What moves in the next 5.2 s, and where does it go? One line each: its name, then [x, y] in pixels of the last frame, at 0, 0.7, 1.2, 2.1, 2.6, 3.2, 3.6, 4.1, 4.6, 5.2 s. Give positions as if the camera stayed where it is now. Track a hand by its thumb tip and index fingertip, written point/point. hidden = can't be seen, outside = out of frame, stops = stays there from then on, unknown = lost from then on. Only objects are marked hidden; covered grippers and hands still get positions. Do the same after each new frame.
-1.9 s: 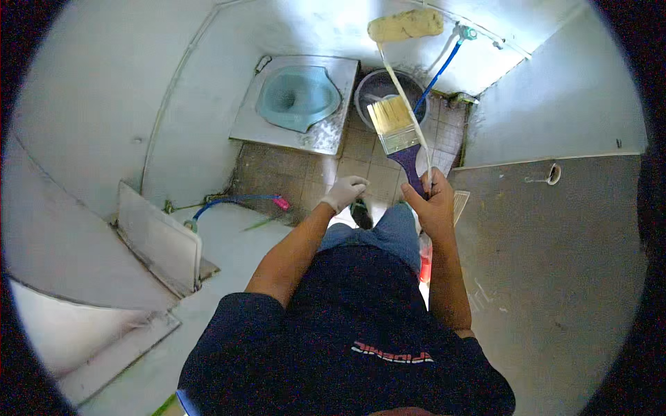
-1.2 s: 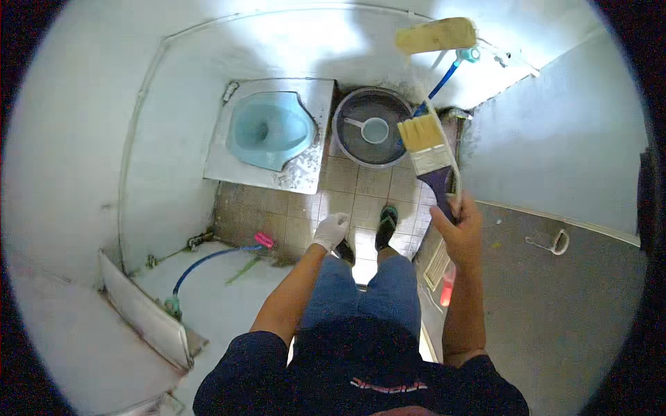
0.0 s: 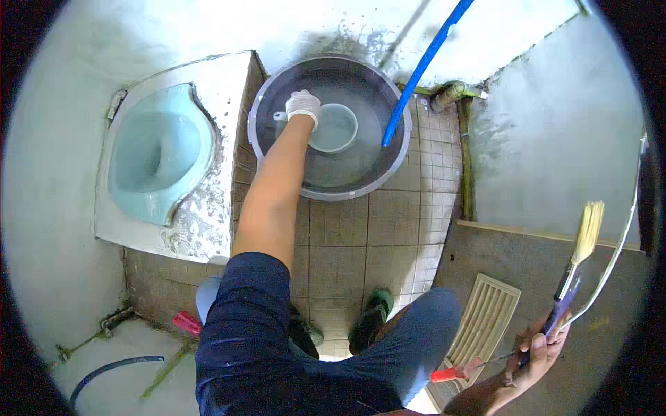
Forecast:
long-handled yellow paint roller: [614, 260] [574, 246] [486, 232] [387, 244] [382, 248] [404, 258] [400, 257] [401, 260] [403, 258] [401, 254]
purple-handled paintbrush: [567, 283] [527, 263] [452, 260] [370, 262] [293, 251] [296, 226] [298, 234] [296, 222] [303, 229] [301, 220]
pale plastic water dipper: [331, 127] [285, 142] [288, 249] [305, 272] stops
left hand: [314, 109]/[311, 104] [258, 144]/[257, 148] [268, 250]/[266, 253] [351, 288]/[360, 268] [295, 272]/[305, 274] [300, 235]/[292, 236] [293, 242]/[289, 238] [295, 229]/[292, 228] [294, 237]/[291, 245] [302, 225]/[298, 224]
right hand: [539, 335]/[561, 300] [503, 318]/[527, 310] [446, 313]/[465, 303] [385, 313]/[415, 308] [376, 306]/[395, 301] [394, 304]/[413, 305] stops

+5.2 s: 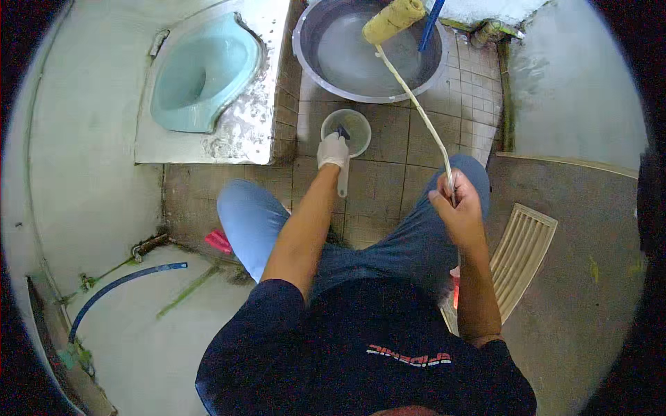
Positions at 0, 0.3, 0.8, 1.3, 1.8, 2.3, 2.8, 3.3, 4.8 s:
purple-handled paintbrush: [342, 132] [350, 134] [351, 134] [345, 129] [340, 125] [359, 129] [349, 121] [353, 123] [346, 120]
left hand: [343, 136]/[339, 136] [346, 139]/[346, 142] [343, 139]/[350, 142] [343, 133]/[339, 132] [337, 135]/[335, 126] [356, 138]/[358, 138] [345, 130]/[344, 126] [355, 130]/[355, 134] [348, 135]/[339, 120]

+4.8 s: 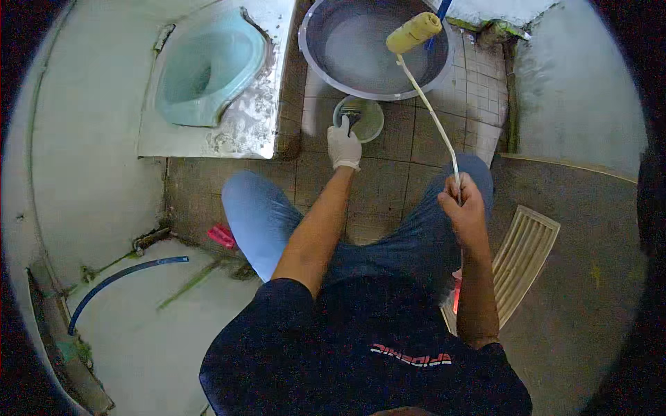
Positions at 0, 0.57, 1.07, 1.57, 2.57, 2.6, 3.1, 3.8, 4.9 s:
long-handled yellow paint roller: [448, 145] [450, 148] [450, 145] [446, 137] [468, 126] [469, 126] [461, 124] [460, 128] [457, 129]
purple-handled paintbrush: [351, 116] [366, 122] [359, 116] [364, 118] [364, 117] [363, 116] [364, 117] [357, 114] [360, 111]
left hand: [353, 132]/[344, 117] [361, 130]/[367, 130] [357, 124]/[359, 112] [363, 130]/[361, 125] [362, 126]/[361, 115] [360, 126]/[359, 114] [368, 123]/[369, 119] [355, 121]/[355, 113] [355, 116]/[355, 109]
right hand: [440, 195]/[455, 196] [442, 198]/[455, 198] [445, 198]/[457, 199] [442, 192]/[454, 192] [462, 193]/[467, 179] [462, 193]/[467, 179] [459, 183]/[464, 182] [461, 187]/[464, 182] [462, 185]/[466, 188]

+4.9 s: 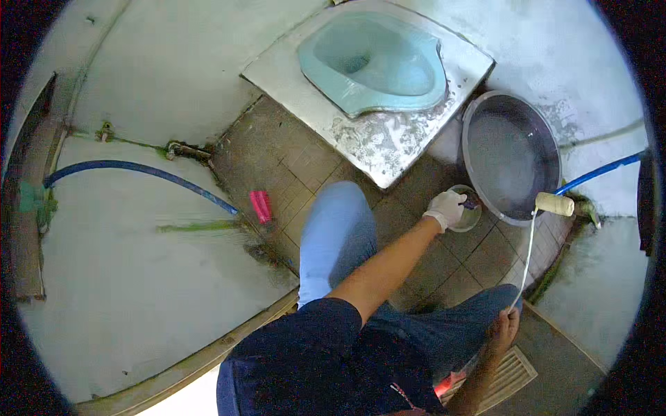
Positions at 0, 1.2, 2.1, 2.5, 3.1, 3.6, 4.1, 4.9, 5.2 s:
long-handled yellow paint roller: [526, 270] [519, 283] [513, 278] [513, 279] [526, 271] [535, 262] [539, 268] [537, 308] [536, 298]
purple-handled paintbrush: [468, 204] [462, 209] [465, 201] [467, 213] [462, 222] [374, 152] [299, 144] [362, 56] [360, 61]
left hand: [463, 205]/[464, 198] [457, 216]/[455, 216] [461, 209]/[460, 198] [465, 219]/[464, 208] [452, 233]/[456, 232] [368, 172]/[374, 173] [300, 167]/[306, 162] [357, 63]/[351, 64] [358, 65]/[353, 69]
right hand: [503, 310]/[503, 314] [495, 316]/[496, 320] [495, 319]/[496, 310] [495, 318]/[495, 309] [503, 308]/[502, 307] [511, 304]/[509, 305] [514, 308]/[512, 307] [499, 347]/[498, 348] [505, 335]/[502, 336]

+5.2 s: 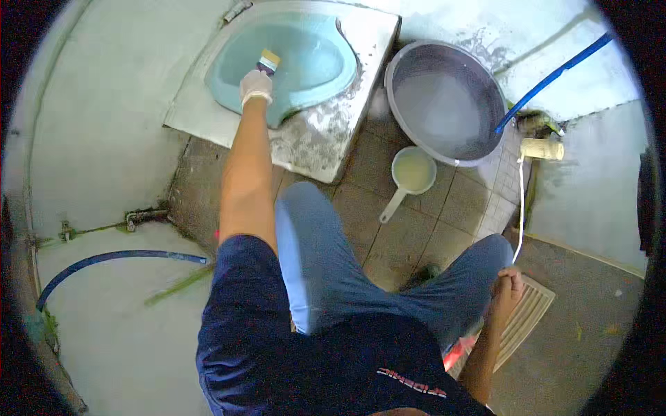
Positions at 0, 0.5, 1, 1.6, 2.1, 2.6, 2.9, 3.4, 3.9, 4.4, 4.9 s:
long-handled yellow paint roller: [521, 229] [498, 195] [479, 178] [514, 157] [519, 168] [512, 168] [511, 169] [516, 171] [506, 170] stops
purple-handled paintbrush: [265, 69] [352, 99] [494, 195] [530, 200] [531, 203] [524, 203] [525, 203] [529, 209] [518, 206] stops
left hand: [265, 73]/[262, 79] [335, 121]/[348, 118] [472, 236]/[472, 201] [299, 173]/[314, 166] [290, 154]/[299, 147] [283, 160]/[294, 152] [288, 159]/[300, 156] [300, 162]/[310, 159] [281, 158]/[293, 151] [293, 160]/[308, 145] [290, 164]/[304, 150]
right hand: [505, 274]/[502, 277] [488, 250]/[485, 249] [474, 234]/[475, 226] [519, 234]/[513, 227] [521, 235]/[514, 236] [512, 234]/[508, 228] [515, 235]/[510, 231] [518, 245]/[518, 232] [509, 238]/[506, 229] stops

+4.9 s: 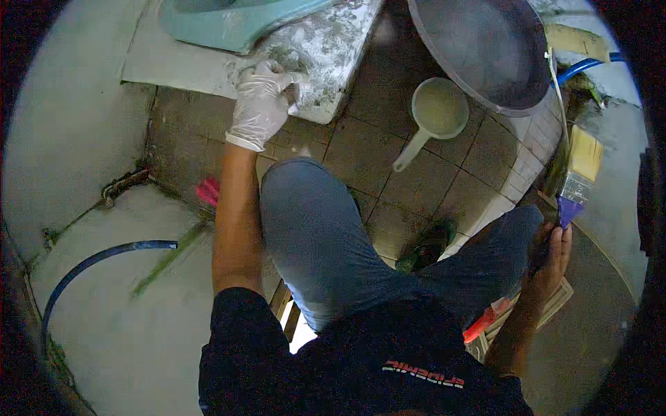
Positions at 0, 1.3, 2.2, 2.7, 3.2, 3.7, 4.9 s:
long-handled yellow paint roller: [566, 141] [507, 139] [566, 112] [613, 102] [308, 66] [379, 161] [416, 150]
purple-handled paintbrush: [574, 191] [529, 198] [583, 145] hidden [515, 140] [540, 154] [533, 152]
left hand: [276, 94]/[296, 75] [248, 85]/[254, 67] [474, 259]/[497, 215] [476, 238]/[487, 232] [205, 317]/[203, 308] [244, 302]/[231, 302] [321, 227]/[297, 218]
right hand: [561, 228]/[557, 215] [528, 237]/[527, 224] [573, 203]/[552, 191] unknown

